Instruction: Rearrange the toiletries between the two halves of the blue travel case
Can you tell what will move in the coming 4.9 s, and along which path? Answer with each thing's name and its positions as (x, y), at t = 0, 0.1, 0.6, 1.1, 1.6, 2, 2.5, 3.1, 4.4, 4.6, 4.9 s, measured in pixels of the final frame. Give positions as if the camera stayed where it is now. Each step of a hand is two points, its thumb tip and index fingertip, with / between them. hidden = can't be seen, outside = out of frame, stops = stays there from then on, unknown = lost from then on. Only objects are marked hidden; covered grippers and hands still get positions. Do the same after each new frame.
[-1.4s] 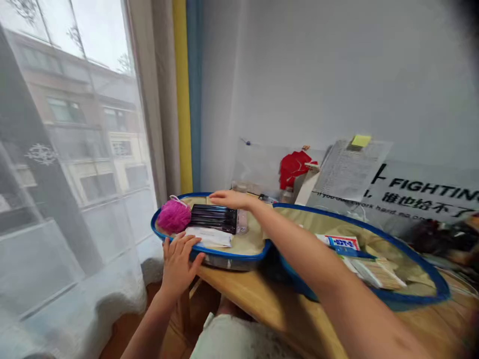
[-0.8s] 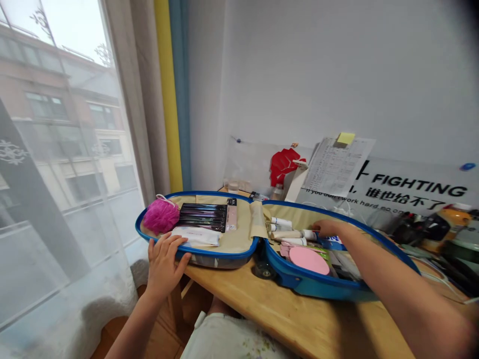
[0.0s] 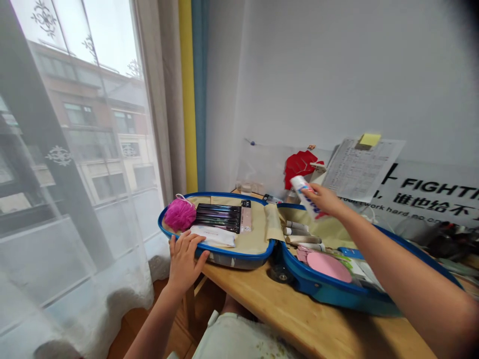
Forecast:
white toothpaste tube with red and blue print: (308, 197) (274, 204) (211, 228) (208, 228) (213, 231) stops
blue child's toothbrush: (350, 252) (350, 252) (350, 252) (350, 252) (350, 252) (350, 252) (352, 251) (353, 251) (217, 217) (211, 221) (204, 225)
right hand: (302, 191)/(301, 191) (269, 199)/(266, 193) (214, 229)/(208, 221) (209, 230)/(205, 223) (238, 214)/(237, 210) (339, 227)/(333, 228) unknown

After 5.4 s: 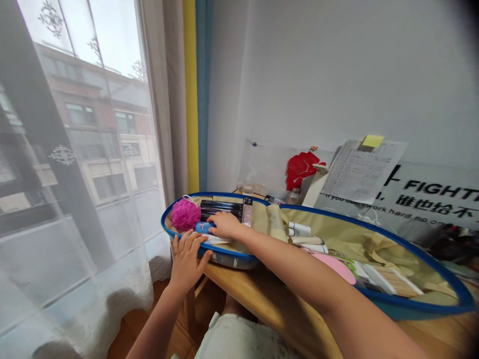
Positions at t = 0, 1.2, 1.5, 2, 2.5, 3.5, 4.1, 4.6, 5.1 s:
cream cosmetic tube: (307, 240) (307, 240) (306, 241) (311, 233) (226, 209) (213, 219) stops
right hand: (208, 230)/(207, 221) (318, 243)/(313, 237) (317, 243)/(310, 238) (319, 227)/(317, 227) (235, 205)/(234, 206) (222, 221)/(221, 218) (239, 201)/(237, 200) (301, 226)/(294, 219) (300, 229)/(296, 228)

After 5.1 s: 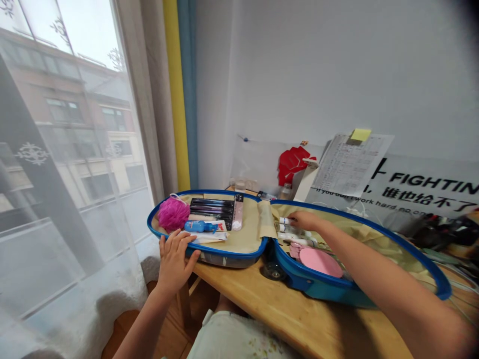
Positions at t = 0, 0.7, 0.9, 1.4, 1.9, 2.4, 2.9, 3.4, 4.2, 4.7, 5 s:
small white bottle: (289, 221) (228, 202) (211, 208) (206, 212) stops
small clear bottle with white cap: (290, 228) (290, 228) (290, 228) (290, 228) (290, 228) (290, 228) (288, 224) (284, 201) (208, 205) stops
right hand: (291, 224)/(288, 223) (230, 205)/(230, 201) (214, 210)/(214, 207) (206, 214)/(209, 210) (213, 209)/(213, 207) (287, 218)/(280, 216) (298, 231)/(289, 228) (288, 208)/(285, 205) (210, 207)/(213, 204) (209, 209)/(211, 205) (215, 206)/(213, 203)

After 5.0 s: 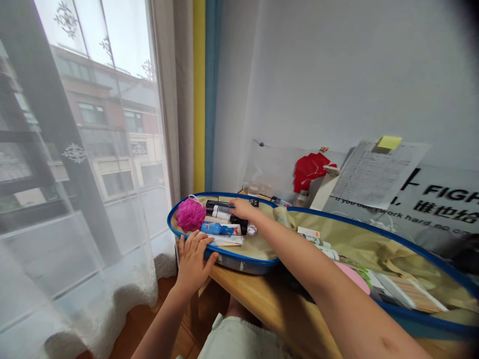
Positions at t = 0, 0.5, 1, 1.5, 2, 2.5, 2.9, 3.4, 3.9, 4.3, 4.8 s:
slim white tube: (327, 252) (327, 252) (327, 252) (321, 253) (260, 210) (216, 218) stops
pink oval hairbrush: (354, 278) (354, 278) (354, 278) (354, 278) (354, 278) (354, 278) (354, 278) (347, 277) (347, 270) (275, 234) (255, 246)
right hand: (230, 210)/(228, 206) (348, 256)/(334, 257) (338, 256)/(324, 248) (335, 258)/(321, 255) (269, 216)/(262, 209) (224, 221)/(219, 216) (259, 204)/(253, 200) (346, 272)/(329, 256) (343, 259)/(340, 256) (276, 221)/(268, 216) (255, 255)/(253, 251)

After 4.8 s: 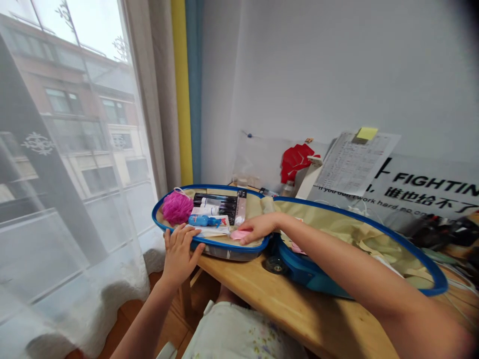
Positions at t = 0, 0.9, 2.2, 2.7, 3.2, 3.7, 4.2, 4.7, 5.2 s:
green razor in pink packet: hidden hidden (315, 245) (281, 194) (239, 208) stops
green razor in pink packet: (318, 251) (318, 251) (318, 251) (318, 251) (318, 251) (318, 251) (318, 251) (322, 248) (278, 191)
right hand: (241, 243)/(240, 240) (231, 232)/(231, 225) (313, 245)/(313, 245) (280, 190)/(283, 195) (239, 205)/(242, 210) (246, 191)/(249, 198) (314, 250)/(309, 244) (307, 247)/(307, 244) (277, 187)/(276, 191)

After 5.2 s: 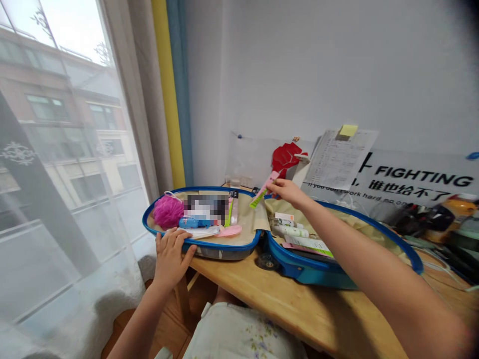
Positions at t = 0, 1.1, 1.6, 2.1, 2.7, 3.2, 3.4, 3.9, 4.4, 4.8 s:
green razor in pink packet: (264, 189) (231, 212) stops
green razor in pink packet: (305, 249) hidden (303, 248) (305, 248) (240, 196) (234, 210) stops
right hand: (266, 186)/(265, 189) (238, 192)/(243, 199) (302, 252)/(296, 244) (304, 249)/(300, 244) (239, 190)/(243, 194) (229, 204)/(233, 211) (229, 205)/(232, 209) (264, 177)/(263, 183) (286, 220)/(284, 218) (287, 218)/(287, 216)

